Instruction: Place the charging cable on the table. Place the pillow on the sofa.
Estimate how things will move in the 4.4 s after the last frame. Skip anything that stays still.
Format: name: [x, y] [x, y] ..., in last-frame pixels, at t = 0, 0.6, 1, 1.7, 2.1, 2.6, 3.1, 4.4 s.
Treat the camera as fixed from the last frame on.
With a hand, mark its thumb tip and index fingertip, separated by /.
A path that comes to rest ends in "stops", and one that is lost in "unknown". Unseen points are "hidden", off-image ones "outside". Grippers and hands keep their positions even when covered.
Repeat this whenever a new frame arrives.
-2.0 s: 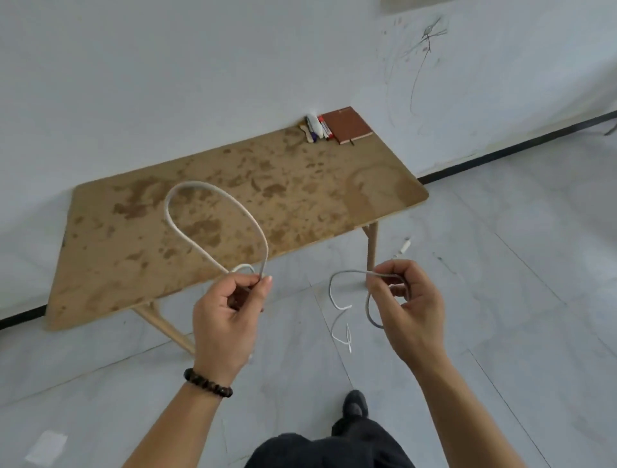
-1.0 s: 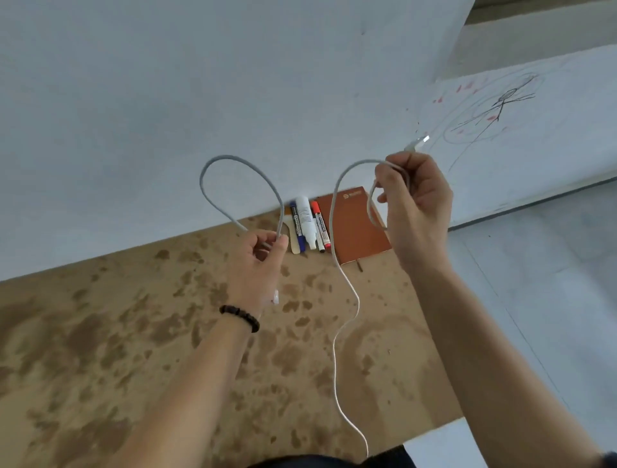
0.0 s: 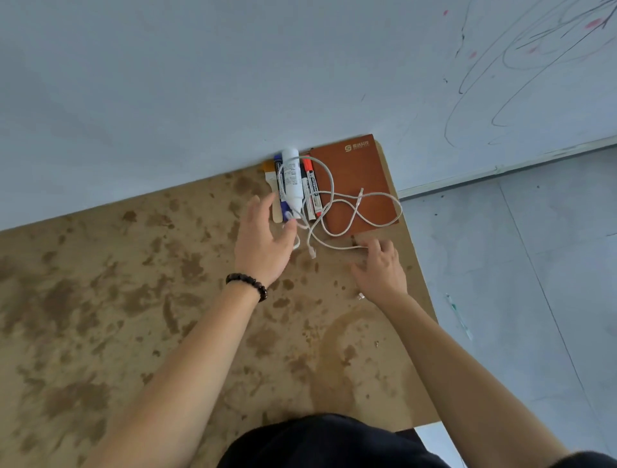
white charging cable: [302, 201] [307, 232] [307, 232] [307, 232] hidden hidden hidden hidden
left hand: [291, 216]/[272, 191] [273, 265]/[259, 241] [159, 424]/[127, 371] outside outside unknown
right hand: [356, 261]/[361, 244] [327, 269]/[323, 250] [334, 414]/[341, 367] outside outside outside outside outside

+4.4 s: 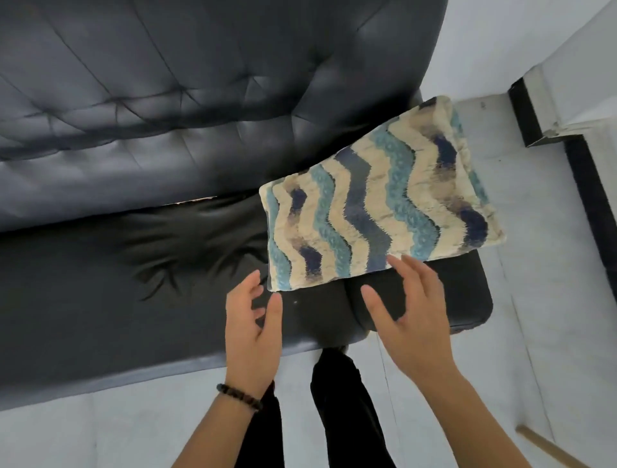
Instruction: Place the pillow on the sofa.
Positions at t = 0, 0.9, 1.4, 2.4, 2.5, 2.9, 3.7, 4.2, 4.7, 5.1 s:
blue and cream wavy-striped pillow: [376, 201] [234, 191] [184, 199] [191, 197] stops
left hand: [273, 293]/[259, 271] [187, 228]/[181, 234] [150, 232]/[145, 232] outside outside unknown
right hand: [368, 289]/[387, 260] [258, 221]/[273, 225] [216, 233]/[233, 207] [87, 362]/[114, 297] outside/[30, 355] unknown

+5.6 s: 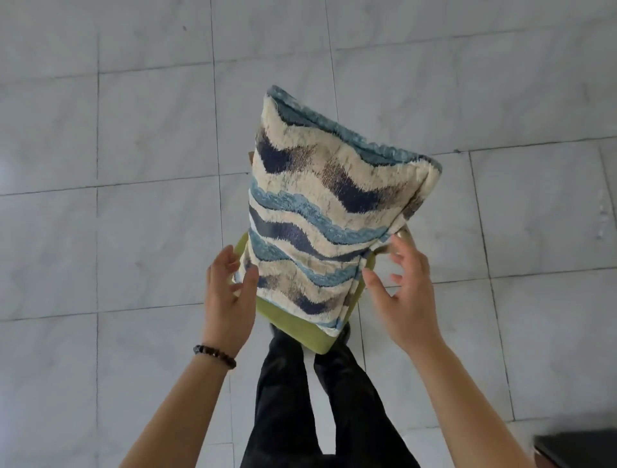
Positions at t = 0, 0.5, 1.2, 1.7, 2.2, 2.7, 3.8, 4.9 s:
blue and cream wavy-striped pillow: [323, 212] [323, 199] [514, 267] outside hidden outside outside outside
left hand: [250, 266]/[231, 245] [285, 212]/[268, 203] [491, 210]/[432, 249] unknown
right hand: [367, 269]/[391, 234] [338, 226]/[384, 210] [558, 396]/outside unknown

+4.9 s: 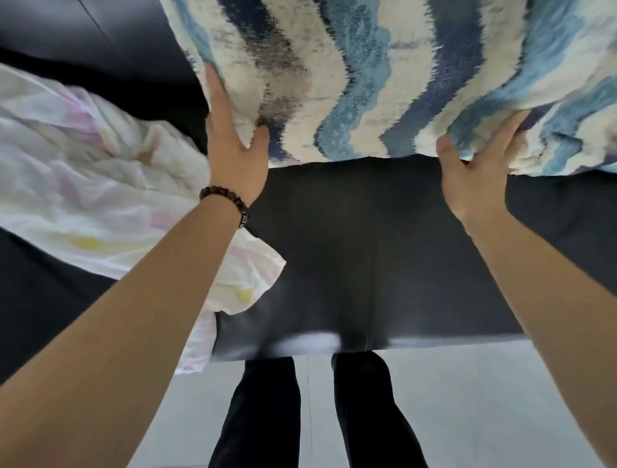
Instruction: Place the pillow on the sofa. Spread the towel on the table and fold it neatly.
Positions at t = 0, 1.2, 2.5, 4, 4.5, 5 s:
blue and cream wavy-striped pillow: [371, 72] [345, 139] [345, 139] hidden hidden hidden
white pastel-striped towel: [116, 198] [135, 323] hidden hidden hidden hidden
left hand: [262, 128]/[209, 69] [295, 363]/[284, 353] unknown
right hand: [444, 140]/[522, 117] [321, 337]/[327, 266] unknown

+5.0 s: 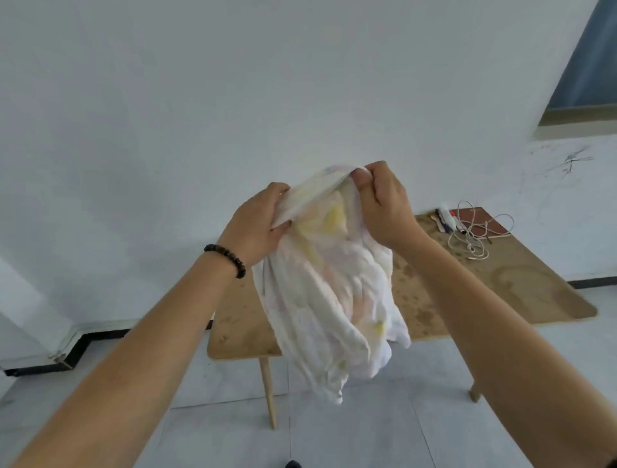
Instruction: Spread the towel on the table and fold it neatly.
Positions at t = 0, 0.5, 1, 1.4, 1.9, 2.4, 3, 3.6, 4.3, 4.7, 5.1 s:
white pastel-striped towel: [330, 275] [306, 156] [307, 251] [308, 268] [310, 247] [309, 231] [300, 249] [299, 250] [307, 249] [295, 228] [295, 247]
left hand: [291, 220]/[287, 194] [262, 83]/[260, 76] [295, 296]/[296, 296] [283, 326]/[282, 323] [263, 264]/[263, 261] [265, 254]/[256, 249] [214, 259]/[220, 273] [302, 268]/[293, 257] [302, 259]/[298, 257] [230, 219]/[231, 218] [233, 256]/[235, 266]
right hand: [361, 172]/[363, 188] [378, 80]/[387, 88] [368, 271]/[366, 269] [336, 330]/[332, 321] [370, 268]/[370, 265] [388, 233]/[382, 228] [407, 242]/[404, 241] [394, 244]/[387, 242] [382, 255]/[379, 252] [394, 238]/[390, 240] [376, 243]/[371, 251]

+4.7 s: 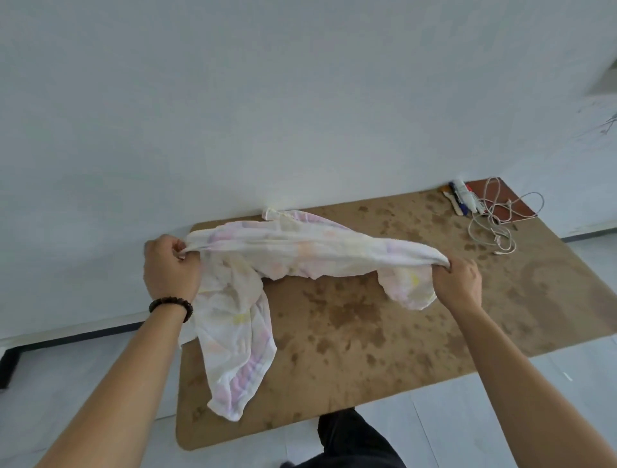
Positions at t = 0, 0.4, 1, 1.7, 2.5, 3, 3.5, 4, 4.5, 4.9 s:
white pastel-striped towel: [294, 261] [292, 281] [289, 105] [305, 134] [323, 298] [321, 295] [317, 296] [314, 300] [332, 299] [358, 281]
left hand: [184, 254]/[185, 253] [196, 302]/[201, 312] outside [142, 71]/[145, 63] [235, 406]/[230, 394] [185, 403]/[182, 391] [166, 438]/[163, 447] [218, 419]/[205, 393] [374, 384]/[358, 365] [396, 387]/[396, 385]
right hand: [442, 268]/[435, 269] [413, 273]/[403, 282] outside [468, 73]/[467, 85] [413, 365]/[426, 351] [293, 426]/[286, 394] [293, 414]/[278, 405] [319, 407]/[305, 395] [449, 355]/[446, 327] [475, 349]/[461, 343]

